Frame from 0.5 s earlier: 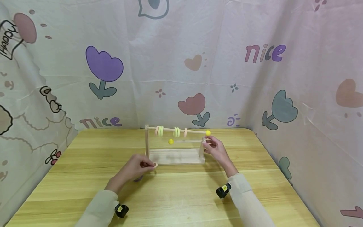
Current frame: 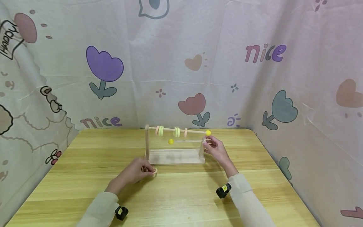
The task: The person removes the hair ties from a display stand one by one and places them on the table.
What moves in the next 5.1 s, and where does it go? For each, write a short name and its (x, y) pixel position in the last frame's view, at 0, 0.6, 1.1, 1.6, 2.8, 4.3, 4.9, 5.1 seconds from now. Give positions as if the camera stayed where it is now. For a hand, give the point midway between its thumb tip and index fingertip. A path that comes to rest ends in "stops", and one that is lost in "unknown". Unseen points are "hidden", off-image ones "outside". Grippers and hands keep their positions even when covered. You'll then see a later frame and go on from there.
peach hair tie: (154, 171) (152, 175) (150, 177) stops
left hand: (149, 176) (148, 181) (146, 183) (145, 183) (140, 132) (145, 125) stops

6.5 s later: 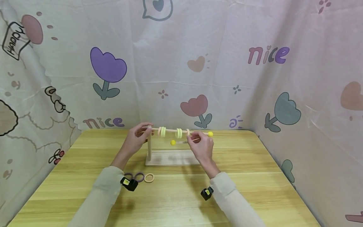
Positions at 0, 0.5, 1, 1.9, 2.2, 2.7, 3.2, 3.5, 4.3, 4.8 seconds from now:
peach hair tie: (188, 133) (190, 133) (194, 133) (201, 133) (203, 134) (207, 134) (209, 134) (211, 134) (216, 134) (217, 138)
right hand: (186, 137) (189, 136) (193, 137) (201, 136) (203, 136) (207, 136) (209, 135) (211, 136) (217, 136) (218, 138)

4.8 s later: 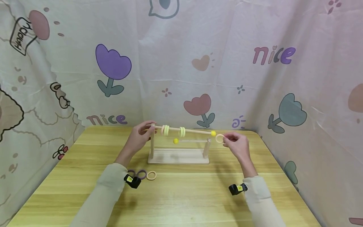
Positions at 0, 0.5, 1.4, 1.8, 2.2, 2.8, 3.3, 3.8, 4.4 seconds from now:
peach hair tie: (220, 138) (208, 147) (195, 154) (192, 155) (189, 158) (182, 162) (174, 166) (168, 170) (163, 173)
right hand: (221, 138) (208, 145) (194, 154) (191, 156) (187, 157) (180, 161) (172, 165) (166, 169) (161, 173)

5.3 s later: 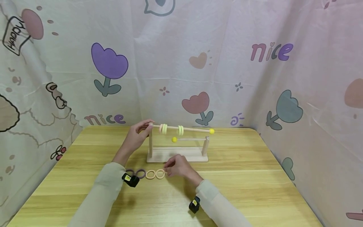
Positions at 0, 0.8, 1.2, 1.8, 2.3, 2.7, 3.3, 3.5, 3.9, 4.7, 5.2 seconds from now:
yellow-green hair tie: (183, 131) (183, 131) (183, 131) (182, 130) (182, 130) (184, 130) (191, 131) (194, 132) (201, 132) (210, 131) (212, 131)
right hand: (161, 172) (176, 143) (179, 135) (178, 134) (179, 133) (183, 132) (191, 132) (194, 132) (201, 133) (211, 132) (214, 132)

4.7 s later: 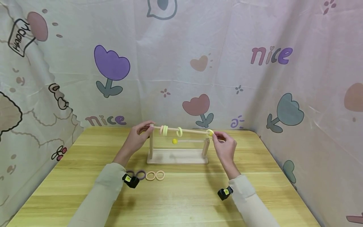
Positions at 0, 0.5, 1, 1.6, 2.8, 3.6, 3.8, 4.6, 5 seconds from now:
yellow-green hair tie: (210, 133) (212, 133) (214, 133) (221, 133) (199, 150) (191, 158) (188, 160) (180, 167) (176, 170)
right hand: (211, 134) (214, 134) (216, 132) (223, 133) (200, 149) (190, 156) (187, 158) (179, 165) (174, 168)

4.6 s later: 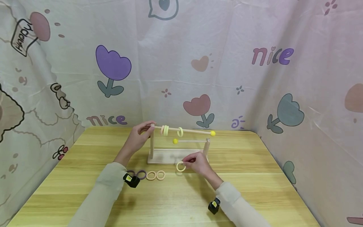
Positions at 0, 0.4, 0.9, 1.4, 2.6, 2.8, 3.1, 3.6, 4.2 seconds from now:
yellow-green hair tie: (181, 166) (176, 170) (173, 173) (172, 174) stops
right hand: (179, 164) (175, 168) (171, 171) (170, 171) (169, 171) (169, 173) (168, 173) (174, 157) (180, 136)

